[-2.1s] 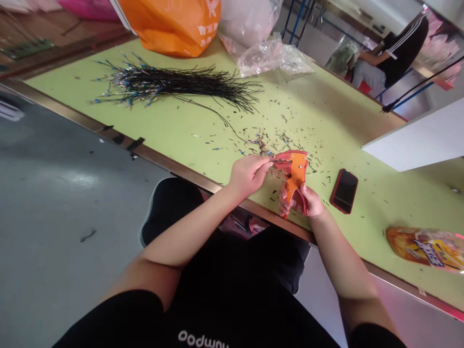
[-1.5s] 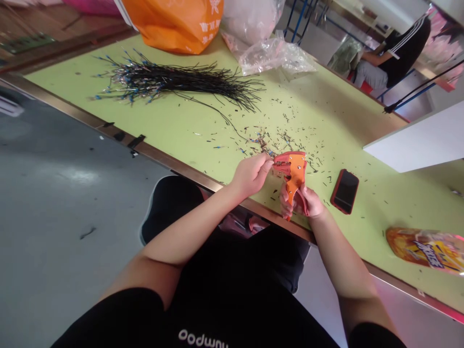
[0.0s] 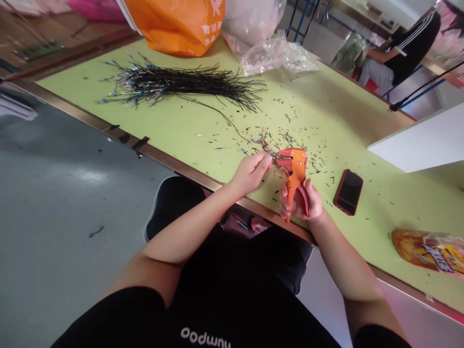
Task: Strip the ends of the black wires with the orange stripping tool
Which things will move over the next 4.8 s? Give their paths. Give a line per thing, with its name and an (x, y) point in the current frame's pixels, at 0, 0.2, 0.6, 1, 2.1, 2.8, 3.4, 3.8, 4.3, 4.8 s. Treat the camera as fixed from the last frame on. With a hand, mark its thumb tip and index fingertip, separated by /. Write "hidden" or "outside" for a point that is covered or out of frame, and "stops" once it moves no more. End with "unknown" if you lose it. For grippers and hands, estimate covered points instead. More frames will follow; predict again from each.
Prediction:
short black wire piece: (274, 158) (274, 159) (273, 160) (276, 160) (283, 170) (285, 172) (283, 172) (269, 160) (272, 161) (274, 163)
left hand: (272, 156)/(266, 171) (273, 157)/(267, 172) (274, 158)/(265, 172) (276, 157)/(268, 172) (278, 173)/(278, 177) (282, 177)/(280, 184) (278, 175)/(279, 181) (266, 159)/(267, 169) (268, 161)/(267, 171) (273, 162)/(263, 175)
right hand: (310, 179)/(287, 196) (302, 182)/(288, 201) (292, 189)/(288, 204) (300, 196)/(287, 207) (295, 184)/(278, 191) (292, 185)/(281, 198) (295, 181)/(282, 192) (292, 181)/(280, 175) (282, 189)/(277, 191) (282, 189)/(277, 194)

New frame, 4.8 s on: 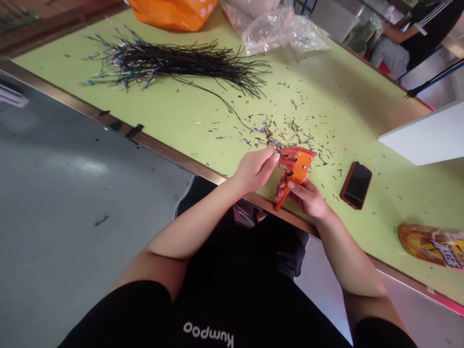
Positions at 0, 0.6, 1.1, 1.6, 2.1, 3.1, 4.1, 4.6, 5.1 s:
orange wire stripping tool: (299, 168) (299, 171) (300, 171) (346, 163) (310, 164) (304, 165) (307, 166) (319, 162) (310, 169)
short black wire piece: (280, 155) (278, 158) (278, 157) (248, 137) (290, 165) (288, 166) (293, 172) (288, 167) (282, 158)
left hand: (280, 154)/(267, 167) (277, 154)/(269, 166) (279, 154)/(269, 167) (253, 134)/(253, 153) (283, 165)/(279, 173) (283, 170)/(280, 176) (288, 178)/(288, 183) (284, 170)/(284, 173) (277, 159)/(279, 160)
right hand: (288, 182)/(282, 187) (286, 181)/(286, 194) (287, 184)/(288, 199) (336, 167)/(323, 178) (304, 176)/(283, 177) (298, 178)/(282, 173) (302, 176)/(286, 186) (313, 168)/(295, 178) (311, 178)/(288, 184)

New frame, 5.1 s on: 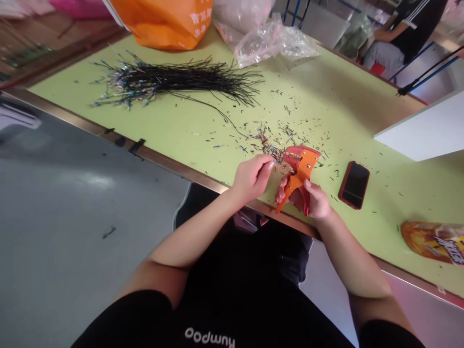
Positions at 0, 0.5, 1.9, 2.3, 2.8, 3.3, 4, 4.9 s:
orange wire stripping tool: (303, 171) (309, 166) (302, 163) (298, 165) (296, 164) (294, 166) stops
short black wire piece: (276, 162) (270, 152) hidden hidden hidden hidden hidden hidden
long black wire with blue tip: (217, 110) (217, 110) (239, 124) (193, 48) outside outside (221, 153) (217, 156)
left hand: (271, 164)/(274, 164) (269, 154)/(268, 157) (242, 134)/(247, 136) (184, 11)/(200, 16) unknown
right hand: (304, 180)/(283, 187) (310, 175)/(291, 180) (301, 171)/(286, 173) (297, 172)/(285, 176) (295, 172)/(283, 175) (296, 174)/(280, 176) (303, 174)/(280, 183) (286, 175)/(285, 190)

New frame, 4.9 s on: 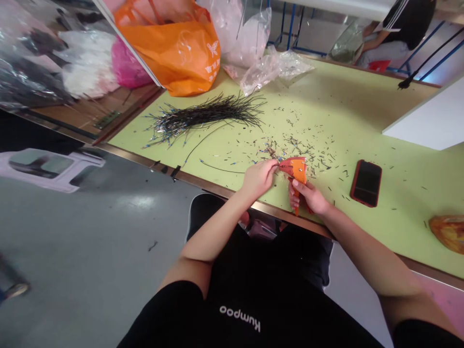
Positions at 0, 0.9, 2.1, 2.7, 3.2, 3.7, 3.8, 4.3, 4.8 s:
orange wire stripping tool: (298, 174) (302, 169) hidden (312, 167) (299, 176) (295, 176) (295, 176) (295, 176) (339, 164)
long black wire with blue tip: (233, 172) (234, 175) (243, 185) (243, 185) (235, 178) (231, 174) (231, 174) (231, 174) (222, 176)
left hand: (274, 166)/(277, 165) (278, 165)/(280, 164) (293, 178)/(293, 181) (291, 177)/(291, 179) (277, 166)/(280, 168) (274, 169)/(276, 168) (274, 169)/(277, 169) (272, 168)/(275, 167) (261, 162)/(266, 164)
right hand: (292, 181)/(294, 194) (298, 177)/(288, 182) unknown

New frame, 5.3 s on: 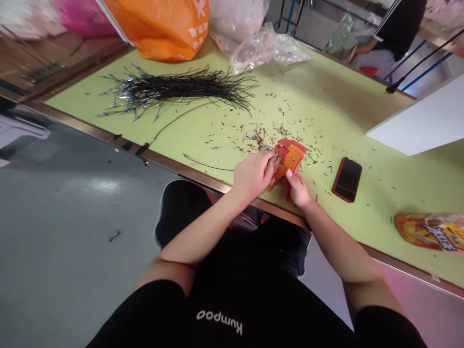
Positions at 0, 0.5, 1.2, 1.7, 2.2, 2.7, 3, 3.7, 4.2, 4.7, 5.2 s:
orange wire stripping tool: (290, 160) (293, 159) (296, 158) (298, 159) (291, 164) (290, 163) (288, 163) (295, 161) (301, 163) (300, 157) (300, 156)
long black wire with blue tip: (220, 169) (224, 173) (225, 176) (221, 172) (215, 167) (210, 161) (211, 162) (212, 161) (208, 165) (219, 170) (226, 175)
left hand: (272, 159)/(273, 158) (277, 167)/(280, 165) (278, 169)/(280, 170) (273, 161)/(276, 162) (264, 155)/(267, 156) (257, 153)/(266, 154) (263, 154)/(267, 155) (264, 155)/(262, 158) (247, 153)/(248, 158) (267, 161)/(267, 165) (274, 170)/(273, 175)
right hand: (287, 170)/(276, 175) (292, 167)/(277, 167) (292, 165)/(282, 173) (304, 163)/(285, 178) (300, 169)/(277, 185) (298, 167)/(277, 183) (297, 168)/(276, 184) (290, 167)/(287, 184) (325, 166)/(293, 180) (307, 165)/(282, 171) (307, 162)/(280, 169)

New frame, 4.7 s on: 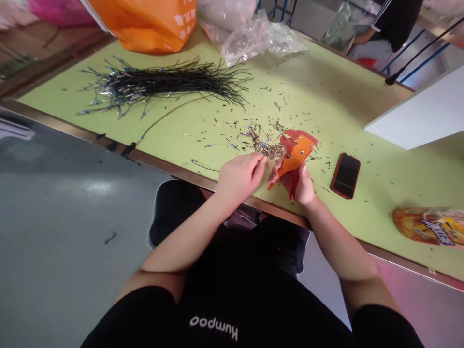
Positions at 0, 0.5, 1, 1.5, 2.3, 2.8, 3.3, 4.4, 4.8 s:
orange wire stripping tool: (297, 155) (297, 152) (297, 153) (301, 153) (289, 163) (291, 161) (331, 150) (291, 156) (290, 158)
long black wire with blue tip: (212, 169) (220, 175) (220, 176) (222, 178) (207, 161) (211, 162) hidden (222, 169) (223, 169)
left hand: (263, 159)/(263, 163) (270, 168)/(269, 174) (271, 172)/(270, 177) (273, 174)/(272, 179) (255, 154)/(258, 160) (257, 151)/(259, 158) unknown
right hand: (304, 163)/(278, 170) (305, 159)/(277, 167) (303, 159)/(280, 169) (300, 159)/(285, 175) (303, 166)/(281, 188) (298, 169)/(284, 188) (343, 152)/(312, 168) (301, 165)/(276, 173) (292, 167)/(277, 174)

